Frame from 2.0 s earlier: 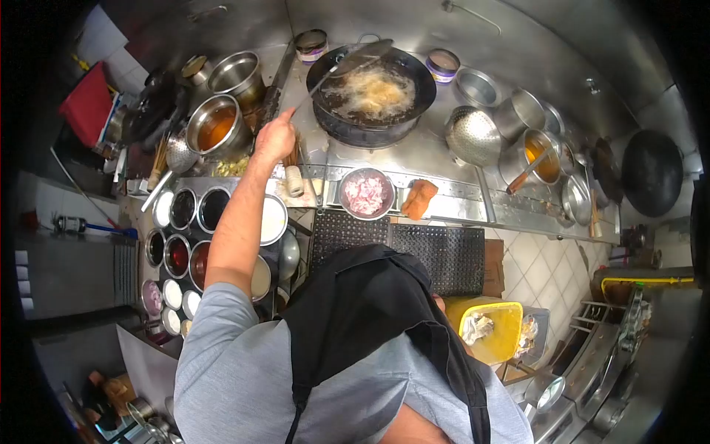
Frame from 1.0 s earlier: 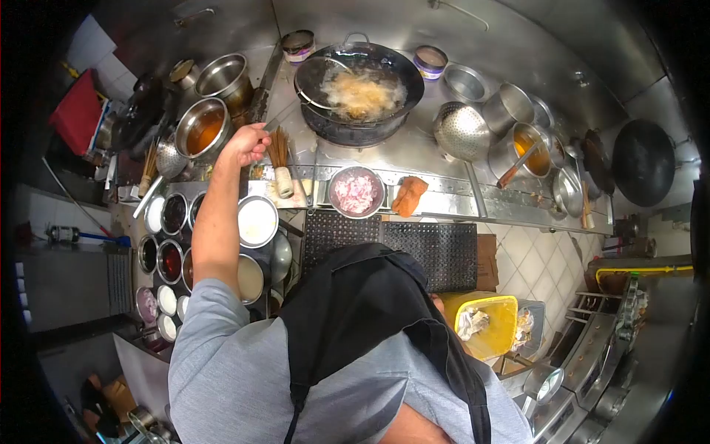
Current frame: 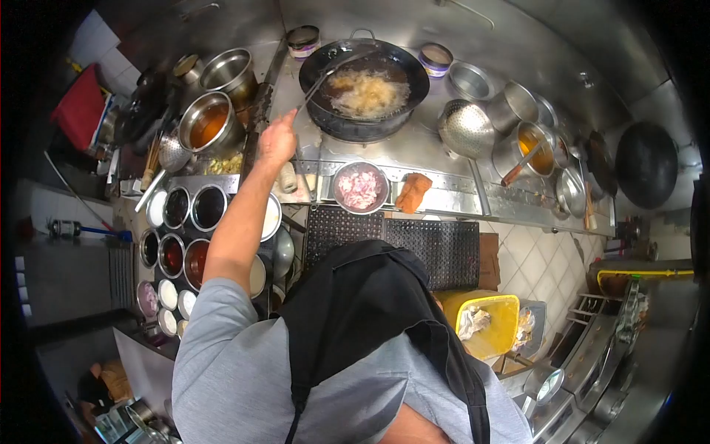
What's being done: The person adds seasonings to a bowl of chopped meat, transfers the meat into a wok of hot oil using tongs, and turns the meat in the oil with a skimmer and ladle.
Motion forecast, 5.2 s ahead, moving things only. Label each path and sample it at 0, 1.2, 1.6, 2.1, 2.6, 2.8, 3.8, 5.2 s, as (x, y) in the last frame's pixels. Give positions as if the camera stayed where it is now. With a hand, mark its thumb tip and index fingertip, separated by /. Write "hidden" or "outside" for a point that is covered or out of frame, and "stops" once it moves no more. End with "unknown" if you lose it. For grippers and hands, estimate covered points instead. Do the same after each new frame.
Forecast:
wire mesh skimmer: (338, 63) (337, 107) stops
steel bowl of rice and chopped meat: hidden outside outside outside (285, 358) (257, 319) (189, 299) (185, 298)
left hand: (287, 130)/(295, 112) (344, 317)/(341, 310) (352, 424)/(347, 421) (352, 443)/(350, 439) (299, 369)/(298, 360) (239, 372)/(241, 367) (180, 353)/(181, 352) (185, 357)/(187, 355)
right hand: (421, 299)/(421, 298) outside outside (358, 354)/(361, 355) (301, 320)/(301, 318) (283, 289)/(283, 290) (213, 280)/(213, 277) (205, 276)/(206, 277)

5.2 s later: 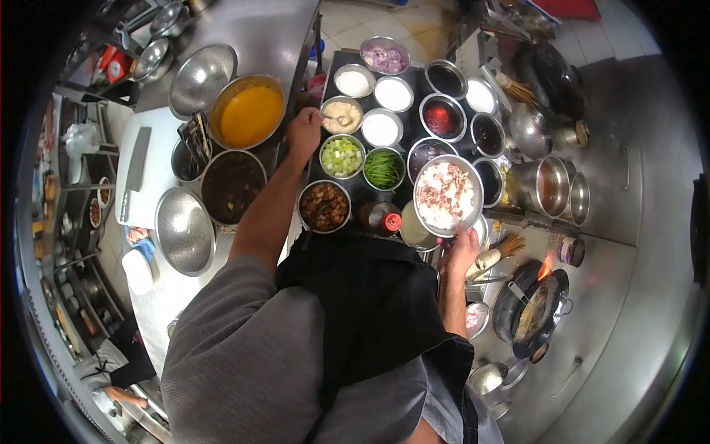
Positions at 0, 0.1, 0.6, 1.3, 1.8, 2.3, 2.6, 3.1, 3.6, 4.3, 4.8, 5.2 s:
steel bowl of rice and chopped meat: (448, 195) (447, 195) (445, 191) (426, 182) (446, 207) (441, 201) (436, 191) (434, 191) (435, 187) (423, 170) (432, 179) (432, 178)
small metal seasoning spoon: (334, 119) (334, 119) (332, 116) (380, 117) (383, 130) (372, 127) (372, 124) (372, 129) (368, 123) (390, 110) (396, 95) (393, 95)
left hand: (317, 113)/(317, 112) (321, 114)/(320, 113) (310, 111)/(313, 111) (364, 117)/(365, 113) (377, 125)/(376, 124) (357, 115)/(357, 116) (354, 114)/(356, 114) (360, 119)/(361, 118) (354, 115)/(353, 117) (371, 104)/(371, 101) (391, 90)/(389, 87) (378, 84)/(379, 84)
right hand: (463, 225)/(458, 222) (462, 225)/(458, 222) (459, 220)/(455, 219) (444, 206)/(441, 213) (457, 233)/(455, 238) (455, 228)/(452, 235) (451, 216)/(450, 226) (450, 216)/(448, 226) (450, 212)/(448, 222) (442, 195)/(437, 202) (447, 206)/(445, 211) (447, 205)/(445, 210)

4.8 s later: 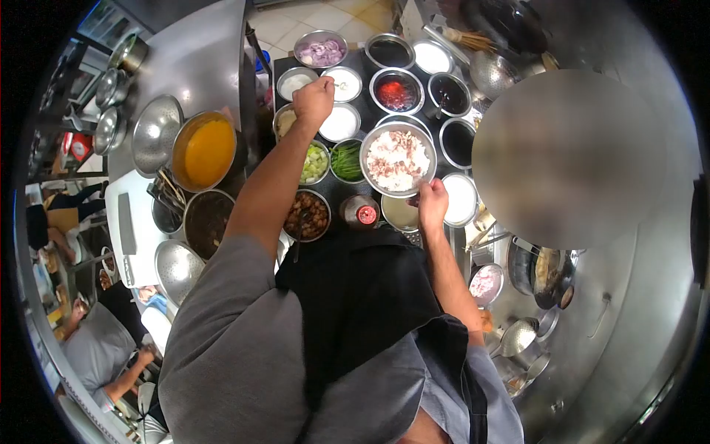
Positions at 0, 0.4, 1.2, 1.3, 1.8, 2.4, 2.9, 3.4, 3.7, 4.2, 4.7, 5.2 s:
steel bowl of rice and chopped meat: (398, 159) (398, 158) (393, 150) (391, 145) (386, 134) (329, 221) (267, 308) (241, 347) (247, 347) stops
small steel bowl: hidden hidden hidden hidden hidden (223, 402) (220, 395) (217, 398) (219, 406) (216, 400) (193, 357) (264, 414)
chopped green vegetables: hidden hidden hidden hidden hidden (224, 402) (222, 390) (218, 380) (220, 382) (236, 351) (250, 323) hidden
small metal seasoning spoon: (338, 85) (336, 86) (331, 86) (332, 87) (289, 128) hidden hidden hidden hidden hidden hidden hidden
left hand: (332, 83)/(329, 80) (318, 81)/(320, 81) (309, 83)/(313, 82) (307, 85)/(313, 84) (281, 132)/(279, 127) (309, 291)/(308, 282) (231, 390)/(237, 387) (226, 386)/(231, 389) (227, 380)/(232, 386) (225, 374)/(227, 380) (211, 359)/(216, 360) (296, 315)/(289, 303)
right hand: (422, 181)/(421, 186) (422, 179)/(422, 186) (416, 169)/(416, 175) (414, 165)/(415, 171) (413, 155)/(412, 162) (370, 250)/(371, 252) (279, 314)/(284, 314) (235, 361)/(223, 354) (223, 385)/(210, 382) (244, 359)/(241, 358) (324, 321)/(323, 317) (423, 329)/(425, 327)

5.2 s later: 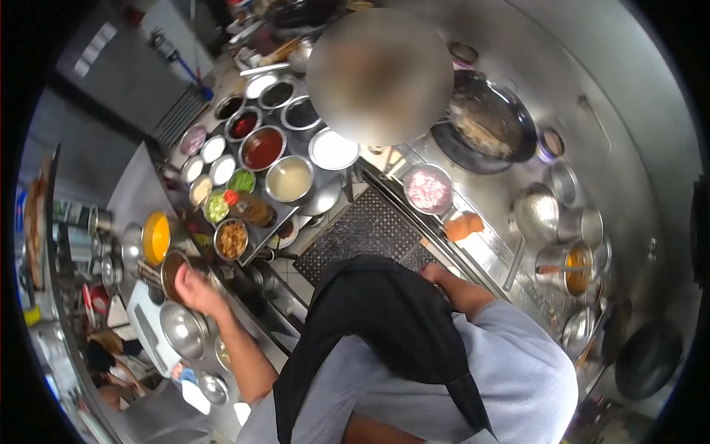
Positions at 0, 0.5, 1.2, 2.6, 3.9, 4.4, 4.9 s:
wire mesh skimmer: (457, 118) (441, 121) (454, 94) (465, 95) (459, 105) (456, 100) (451, 85)
left hand: (191, 273)/(186, 267) (418, 135)/(423, 117) (407, 85)/(416, 81) (411, 107)/(416, 101) (421, 107)/(422, 102) (411, 106)/(415, 102) (408, 93)/(411, 87)
right hand: (417, 277)/(422, 276) (446, 308)/(443, 310) (410, 318)/(407, 319) (406, 313)/(405, 316) (405, 317)/(404, 320) (411, 314)/(409, 316) (405, 313)/(404, 314)

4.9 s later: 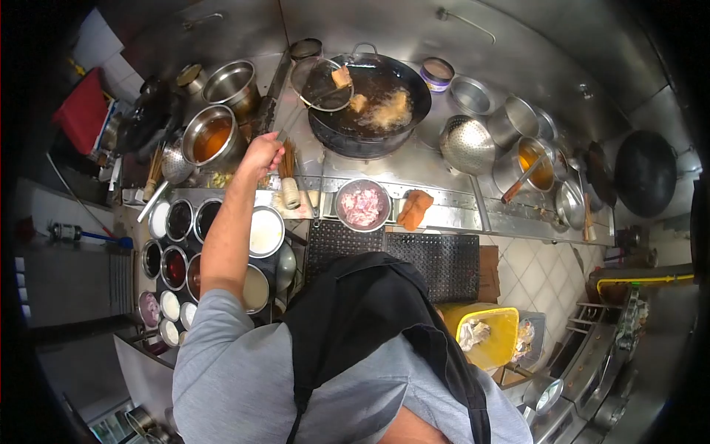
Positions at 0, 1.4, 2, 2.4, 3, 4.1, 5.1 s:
wire mesh skimmer: (314, 93) (346, 75) (358, 112) (357, 118) stops
left hand: (282, 145)/(279, 133) (285, 114)/(294, 100) (311, 167)/(321, 150) (330, 181)/(336, 161) (327, 246)/(329, 243) (328, 251)/(327, 250) (335, 248)/(333, 247)
right hand: (420, 309)/(421, 309) (426, 304)/(424, 305) (416, 307)/(412, 307) (415, 240)/(411, 240) (416, 225)/(406, 218) (411, 223)/(405, 217) (417, 222)/(410, 216)

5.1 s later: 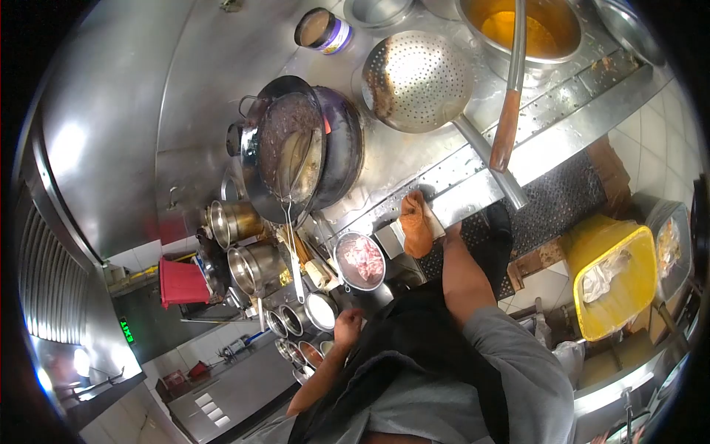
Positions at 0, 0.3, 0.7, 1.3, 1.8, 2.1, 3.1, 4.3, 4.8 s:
steel bowl of raw pink meat: (359, 261) (359, 261) (359, 261) (359, 261) (360, 260) (355, 259) (389, 228) (373, 186) (378, 184)
metal tongs: (322, 254) (322, 254) (322, 254) (329, 261) (328, 253) (319, 280) (340, 299) (245, 175) (274, 217)
left hand: (358, 315)/(360, 312) (358, 316)/(361, 313) (358, 314)/(360, 312) (341, 282)/(329, 276) (332, 275)/(321, 272) (325, 315)/(311, 306) (326, 358)/(305, 342) (236, 216)/(233, 213) (244, 289)/(228, 268)
right hand: (454, 202)/(446, 196) (452, 203)/(445, 197) (451, 203)/(446, 198) (421, 263)/(424, 264) (373, 272)/(386, 266) (371, 268)/(374, 264) (431, 236)/(442, 245) (412, 210)/(412, 216) (420, 205)/(423, 215)

